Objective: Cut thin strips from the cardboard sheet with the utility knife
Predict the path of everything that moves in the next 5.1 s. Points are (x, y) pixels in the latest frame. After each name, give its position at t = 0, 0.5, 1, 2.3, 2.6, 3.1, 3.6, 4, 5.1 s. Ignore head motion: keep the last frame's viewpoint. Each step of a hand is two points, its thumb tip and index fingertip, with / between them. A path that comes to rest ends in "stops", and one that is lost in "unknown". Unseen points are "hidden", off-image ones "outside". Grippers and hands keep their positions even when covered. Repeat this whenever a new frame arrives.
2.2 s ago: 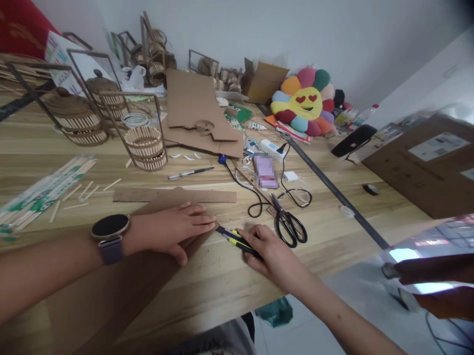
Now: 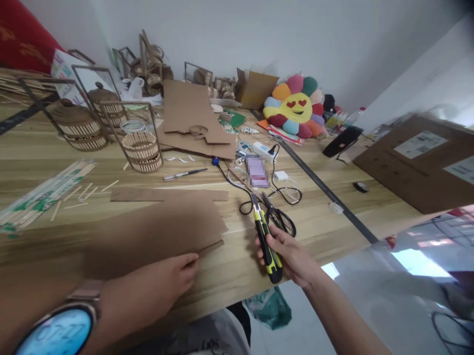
yellow and black utility knife: (264, 240) (248, 241) (242, 234) (231, 235) (231, 237) (231, 235) (230, 230) (231, 234) (227, 230)
brown cardboard sheet: hidden (153, 243) (150, 242) (154, 228) (154, 229) (152, 230) (147, 231) (148, 231) (144, 246)
right hand: (264, 236)/(260, 232) (248, 237)/(252, 249) (246, 245)/(239, 226) (238, 244)/(226, 232) (238, 245)/(228, 234) (238, 243)/(229, 231) (234, 239)/(230, 222) (234, 242)/(231, 226) (229, 238)/(226, 222)

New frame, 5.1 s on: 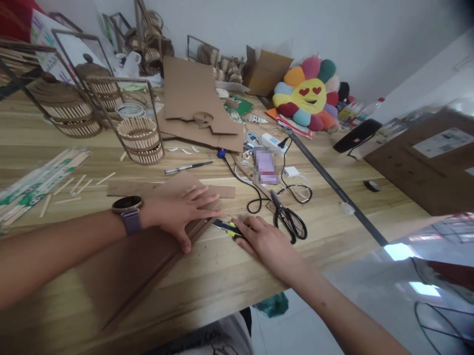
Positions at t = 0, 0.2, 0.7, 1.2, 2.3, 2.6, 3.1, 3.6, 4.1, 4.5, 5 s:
yellow and black utility knife: (234, 230) (225, 237) (214, 243) (211, 248) (200, 266) (195, 264) (190, 274) (181, 275) (179, 286) (175, 294) (166, 293)
left hand: (190, 255)/(221, 214) (191, 255)/(222, 214) (175, 268)/(212, 227) (178, 266)/(212, 227) (195, 238)/(213, 226) stops
right hand: (236, 238)/(232, 220) (230, 248)/(226, 229) (222, 255)/(219, 234) (219, 258)/(216, 236) (211, 270)/(208, 245) (207, 271)/(205, 247) (204, 278)/(201, 253) (195, 283)/(196, 259) (192, 289)/(191, 263) (187, 296)/(186, 267) (184, 302)/(180, 275)

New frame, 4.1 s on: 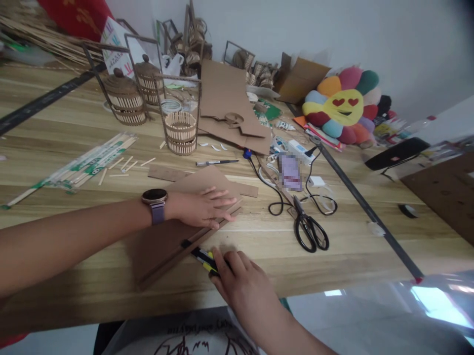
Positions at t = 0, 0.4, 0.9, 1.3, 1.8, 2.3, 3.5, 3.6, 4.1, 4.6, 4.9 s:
yellow and black utility knife: (208, 262) (204, 268) (195, 265) (191, 272) (187, 278) (180, 282) (258, 198) (277, 216) stops
brown cardboard sheet: (179, 227) (178, 227) (177, 226) (179, 227) (179, 226) (181, 226) (181, 211) (186, 219) (191, 213) (189, 208) (189, 208)
thin cardboard strip: (193, 245) (193, 245) (193, 245) (193, 245) (193, 245) (193, 245) (195, 239) (182, 227) (196, 213) (226, 200) (232, 196)
left hand: (220, 227)/(233, 219) (219, 228)/(232, 220) (220, 228)/(232, 220) (219, 227)/(233, 220) (219, 227)/(232, 220) (219, 226)/(233, 219) (183, 242)/(174, 250) (184, 232)/(172, 238) (202, 216)/(186, 225) (222, 204)/(210, 220) (218, 210)/(218, 228)
right hand: (211, 271)/(212, 248) (206, 277)/(208, 251) (202, 282)/(202, 256) (196, 290)/(198, 262) (192, 296)/(193, 267) (186, 302)/(188, 273) (254, 205)/(254, 190) (242, 213)/(236, 198) (228, 231)/(228, 226) (231, 186)/(233, 199) (238, 184)/(238, 195)

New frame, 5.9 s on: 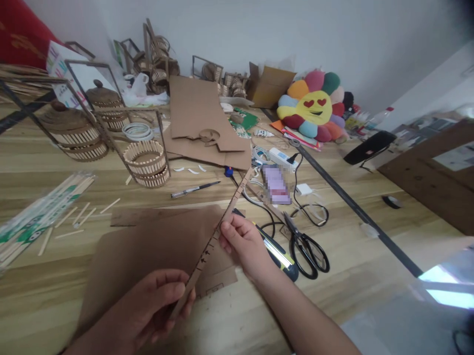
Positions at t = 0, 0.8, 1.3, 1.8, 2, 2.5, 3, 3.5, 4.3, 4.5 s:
thin cardboard strip: (216, 235) (202, 220) (184, 202) (165, 199) (158, 193) (153, 183) (146, 187) (162, 192) (195, 208) (196, 208)
left hand: (195, 282)/(191, 300) (197, 285)/(196, 286) (188, 279)/(182, 273) (188, 273)/(181, 270) (186, 269)/(179, 269) (188, 268)/(181, 271) (189, 267)/(183, 268) (188, 269)/(187, 265) (187, 273)/(192, 275) (186, 273)/(191, 277)
right hand: (222, 221)/(221, 235) (211, 226)/(210, 229) (193, 272)/(193, 279) (194, 284)/(189, 289) (195, 282)/(187, 285) (193, 276)/(193, 287) (195, 276)/(198, 284) (198, 278)/(196, 285) (200, 268)/(199, 277) (199, 269)/(197, 277)

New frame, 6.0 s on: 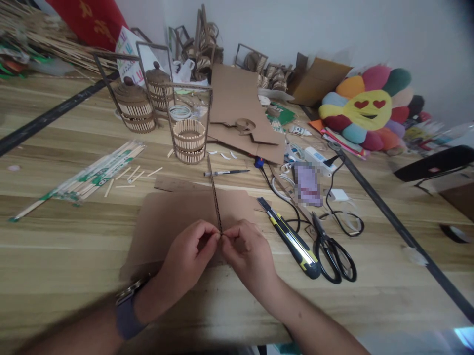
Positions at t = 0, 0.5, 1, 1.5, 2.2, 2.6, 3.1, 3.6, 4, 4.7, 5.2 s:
thin cardboard strip: (216, 197) (225, 196) (230, 197) (224, 207) (234, 200) (231, 204) (233, 205) (233, 209) (231, 205) stops
left hand: (214, 235)/(217, 243) (216, 235)/(218, 235) (211, 241)/(210, 253) (213, 245)/(210, 265) (223, 242)/(213, 251) (221, 244)/(217, 256) (222, 241)/(215, 250) (222, 242)/(213, 258) (215, 236)/(214, 251) (206, 237)/(207, 242) (207, 238)/(205, 246)
right hand: (227, 235)/(226, 243) (231, 235)/(223, 235) (223, 239)/(217, 246) (227, 250)/(223, 252) (228, 245)/(224, 249) (234, 249)/(233, 253) (231, 253)/(227, 256) (238, 247)/(239, 253) (226, 244)/(219, 239) (219, 239)/(213, 240) (218, 240)/(215, 246)

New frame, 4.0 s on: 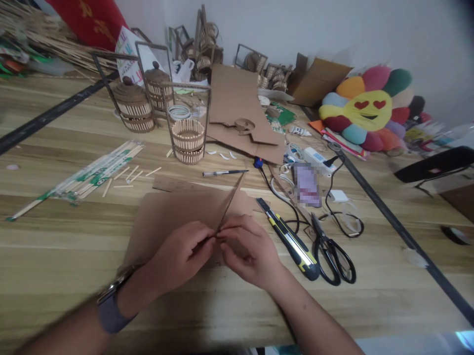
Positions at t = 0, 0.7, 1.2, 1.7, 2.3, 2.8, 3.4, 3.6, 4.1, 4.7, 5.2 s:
thin cardboard strip: (229, 205) (224, 203) (225, 205) (226, 205) (226, 203) (239, 193) (231, 202) (231, 202) (241, 204) (230, 200) (225, 206)
left hand: (213, 237)/(212, 252) (204, 238)/(205, 243) (204, 239)/(203, 247) (207, 238)/(203, 246) (217, 233)/(209, 249) (206, 241)/(211, 247) (216, 234)/(212, 251) (215, 234)/(209, 252) (216, 238)/(211, 255) (215, 235)/(209, 252) (215, 236)/(213, 251)
right hand: (223, 244)/(217, 240) (217, 240)/(211, 241) (215, 241)/(213, 247) (221, 237)/(222, 246) (221, 238)/(214, 240) (216, 244)/(209, 244) (220, 237)/(214, 238) (221, 238)/(214, 237) (235, 226)/(230, 232) (221, 237)/(218, 235) (234, 231)/(230, 233)

